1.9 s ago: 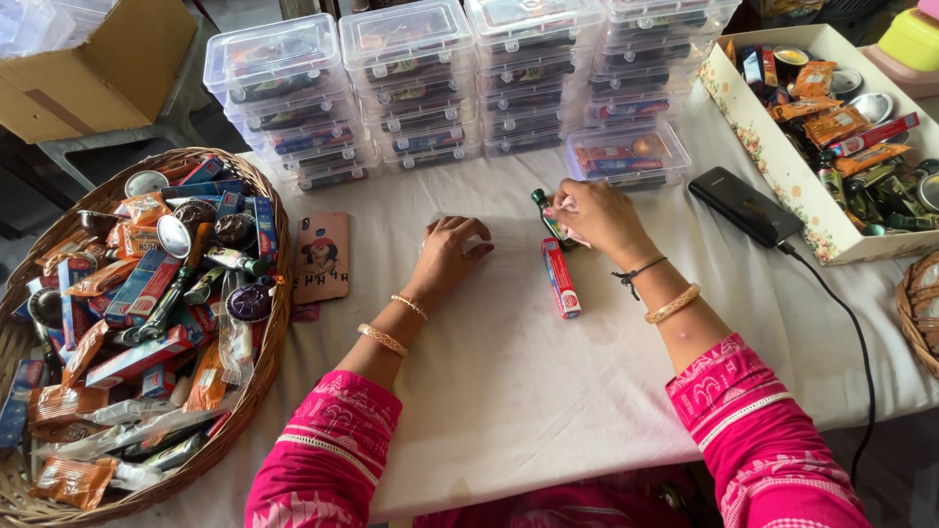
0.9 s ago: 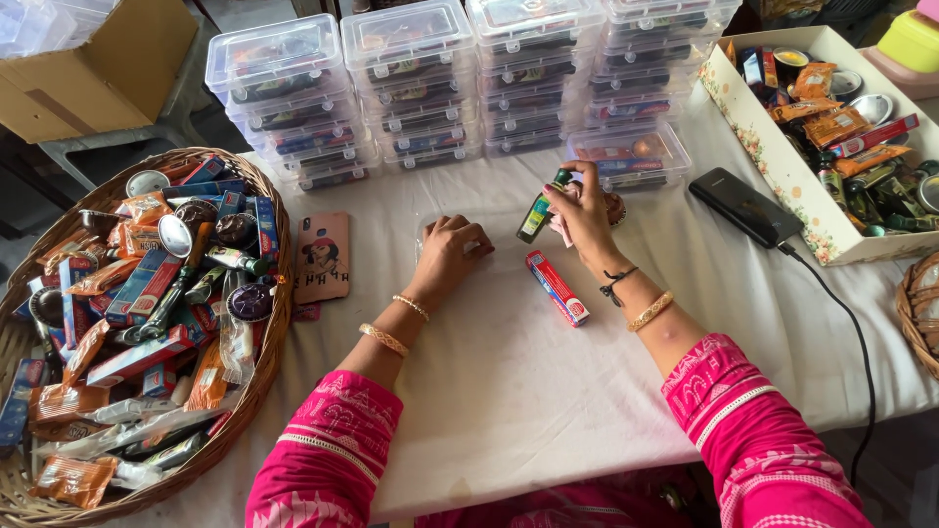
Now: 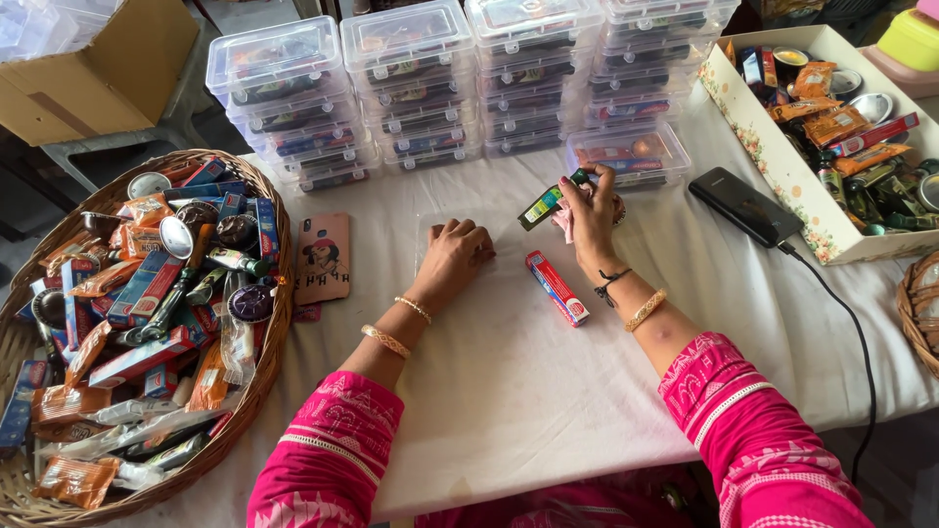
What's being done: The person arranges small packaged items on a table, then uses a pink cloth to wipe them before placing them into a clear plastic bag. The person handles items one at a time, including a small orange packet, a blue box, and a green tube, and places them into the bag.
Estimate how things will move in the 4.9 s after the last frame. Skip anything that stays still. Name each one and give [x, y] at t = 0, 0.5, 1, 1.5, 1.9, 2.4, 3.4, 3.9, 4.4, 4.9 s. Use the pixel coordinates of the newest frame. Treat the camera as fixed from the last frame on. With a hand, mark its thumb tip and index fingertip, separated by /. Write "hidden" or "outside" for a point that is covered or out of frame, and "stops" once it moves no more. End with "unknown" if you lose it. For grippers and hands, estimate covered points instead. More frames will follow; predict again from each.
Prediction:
green tube: [549, 202] [539, 212] [526, 219] [515, 227] [499, 226] [491, 241] [465, 255] [486, 242] [477, 251] [498, 248]
pink cloth: [565, 221] [562, 222] [554, 228] [546, 233] [539, 237] [546, 248] [521, 249] [542, 242] [535, 250] [584, 270]
left hand: [492, 253]/[487, 249] [479, 229]/[472, 227] [482, 233]/[478, 230] [474, 225]/[469, 221] [476, 225]/[471, 222] [479, 229]/[474, 225] [449, 213]/[450, 215] [461, 219]/[460, 215] [454, 215]/[461, 212] [509, 256]/[503, 218]
right hand: [562, 183]/[580, 169] [562, 186]/[573, 180] [549, 192]/[560, 186] [541, 196]/[548, 195] [525, 206]/[527, 204] [513, 225]/[518, 235] [495, 259]/[487, 239] [515, 219]/[517, 219] [508, 234]/[520, 230] [524, 257]/[554, 243]

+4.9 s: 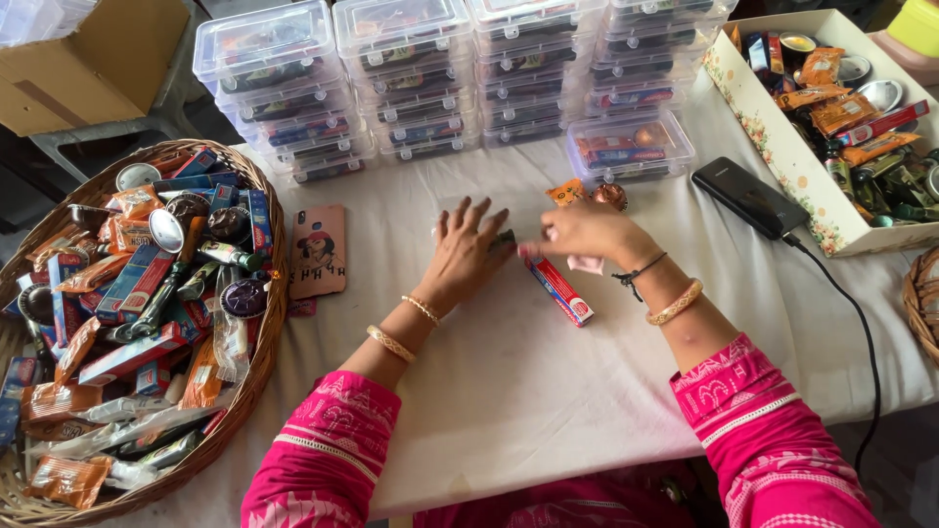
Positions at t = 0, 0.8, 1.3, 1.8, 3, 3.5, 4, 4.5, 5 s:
green tube: [499, 241] [477, 248] stops
red and blue toothpaste box: [558, 287] [527, 203] [521, 204] [513, 205] [511, 207] [547, 204] [488, 218] [472, 230] [477, 235]
pink cloth: [585, 263] [573, 220] [576, 229] [580, 237] [570, 242] [606, 239] [566, 252] [559, 261] [559, 261]
clear plastic bag: [484, 227] [456, 226] [456, 226] [456, 226] [479, 220] stops
left hand: [510, 249]/[504, 210] [518, 233]/[512, 206] [501, 245]/[502, 224] [507, 224]/[497, 201] [448, 200]/[447, 190] [439, 199]/[442, 192] [439, 199]/[442, 192] [438, 202]/[442, 194] [446, 202]/[449, 194]
right hand: [524, 250]/[555, 235] [545, 165]/[553, 168] [475, 258]/[470, 212] [550, 171]/[549, 187] [545, 189]/[543, 193] [575, 177]/[574, 181] [531, 208]/[530, 206] [521, 215]/[506, 214] [518, 222]/[520, 219]

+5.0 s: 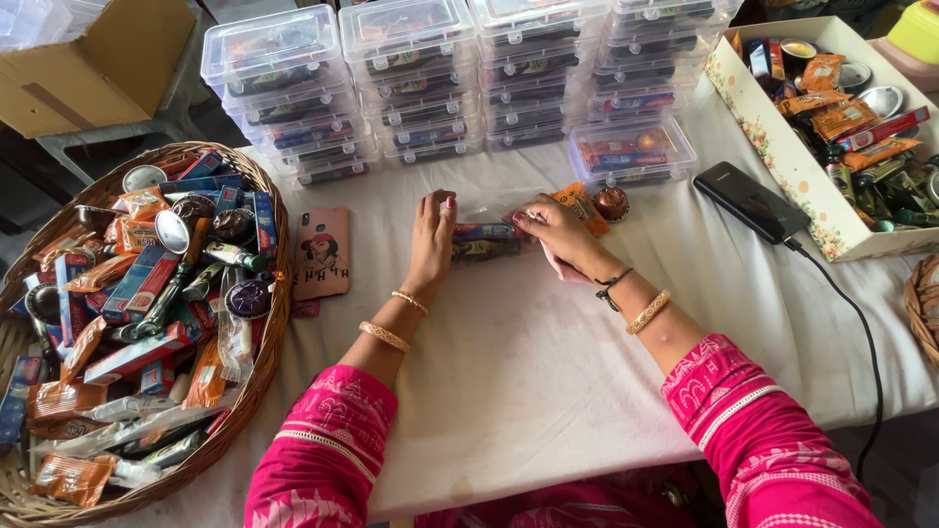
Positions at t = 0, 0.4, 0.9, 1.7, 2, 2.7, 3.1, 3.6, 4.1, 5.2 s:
small orange packet: [581, 207] [581, 207] [557, 195] [563, 258] [542, 225] [551, 213] [514, 195] [508, 200] [518, 186] [527, 204]
pink cloth: [562, 261] [582, 246] [583, 253] [556, 238] [546, 217] [559, 198] [518, 207] [521, 207] [543, 190] [557, 189]
left hand: [450, 201]/[453, 194] [482, 229]/[477, 215] [485, 225]/[478, 211] [547, 245]/[548, 212] [528, 230]/[529, 200] [526, 229]/[529, 197] [498, 210]/[490, 188] [471, 189]/[470, 195] [467, 195]/[464, 195] [467, 217]/[452, 195]
right hand: [521, 221]/[523, 219] [556, 177]/[548, 176] [558, 204]/[557, 189] [529, 177]/[544, 196] [576, 151]/[565, 153] [561, 161]/[532, 175] [510, 206]/[504, 187] [501, 221]/[503, 208] [522, 200]/[520, 194] [546, 199]/[544, 193]

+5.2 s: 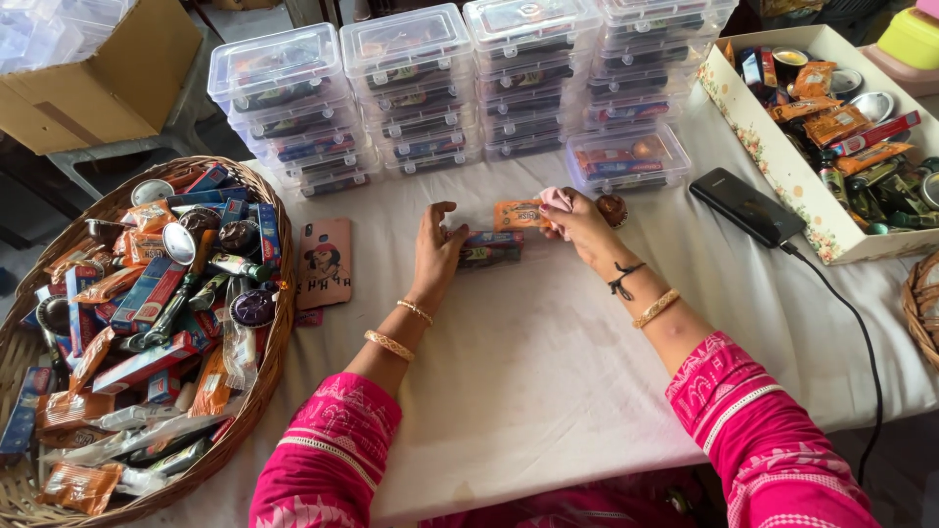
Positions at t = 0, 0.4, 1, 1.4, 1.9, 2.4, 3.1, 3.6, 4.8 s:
small orange packet: [521, 214] [510, 211] [493, 218] [482, 211] stops
round copper-brown container: [610, 210] [610, 210] [610, 210] [610, 210] hidden hidden [526, 238] [501, 214] [493, 220]
pink cloth: [555, 199] [547, 203] [542, 202] [538, 212] [565, 175] [581, 193] [531, 192] [531, 228] [520, 225]
left hand: [465, 228]/[451, 207] [450, 214]/[447, 205] [443, 211]/[441, 202] [443, 209]/[440, 201] [490, 240]/[481, 216] [490, 234]/[491, 216] [538, 258]/[524, 225] [506, 229]/[496, 191] [492, 223]/[487, 205]
right hand: [543, 209]/[542, 204] [532, 210]/[544, 188] [531, 211]/[534, 194] [541, 192]/[534, 191] [560, 180]/[576, 155] [579, 203]/[590, 183] [522, 194]/[516, 201] [512, 219]/[505, 196] [501, 225]/[506, 202]

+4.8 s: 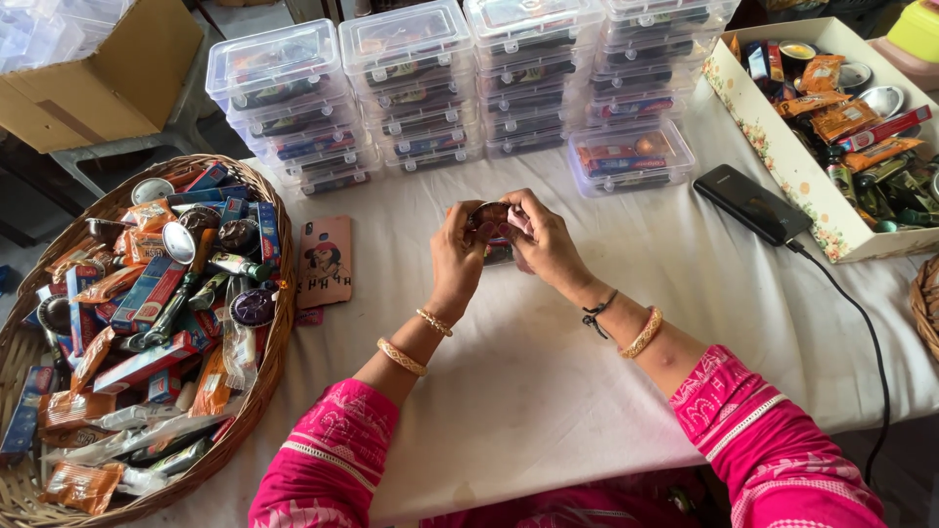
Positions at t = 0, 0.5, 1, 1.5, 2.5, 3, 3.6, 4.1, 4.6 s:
round copper-brown container: [491, 223] [490, 221] [503, 213] [517, 220] [548, 208] [516, 214] [500, 216] stops
pink cloth: [519, 227] [519, 232] [539, 217] [545, 198] [574, 224] [548, 233] [537, 229] [553, 215] [547, 228]
left hand: [491, 226]/[486, 208] [493, 222]/[488, 207] [500, 226]/[494, 198] [510, 232]/[511, 203] [479, 231]/[462, 199] [485, 240]/[465, 202] [486, 240]/[466, 202] [502, 254]/[492, 204] [506, 256]/[494, 205]
right hand: [500, 228]/[505, 204] [504, 225]/[507, 207] [531, 197]/[520, 190] [542, 183]/[533, 174] [555, 196]/[554, 196] [535, 219]/[535, 208] [526, 220]/[519, 203] [545, 209]/[532, 204] [508, 232]/[509, 192]

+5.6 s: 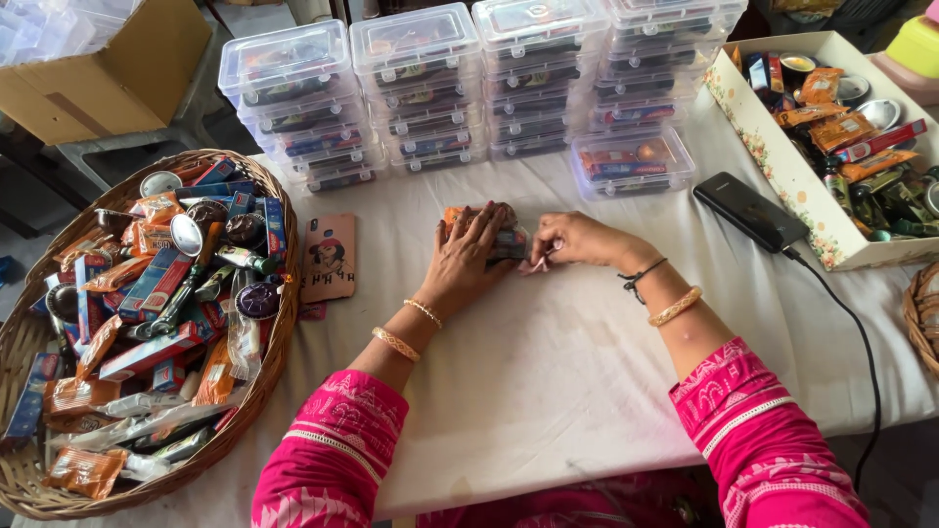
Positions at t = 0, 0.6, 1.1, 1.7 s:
pink cloth: [537, 261] [549, 229] [567, 178] [590, 192]
left hand: [511, 267]/[500, 207] [513, 266]/[502, 205] [493, 231]/[476, 191] [521, 258]/[528, 243]
right hand: [545, 260]/[537, 262] [548, 235]/[546, 221] [575, 183]/[575, 170] [599, 195]/[598, 192]

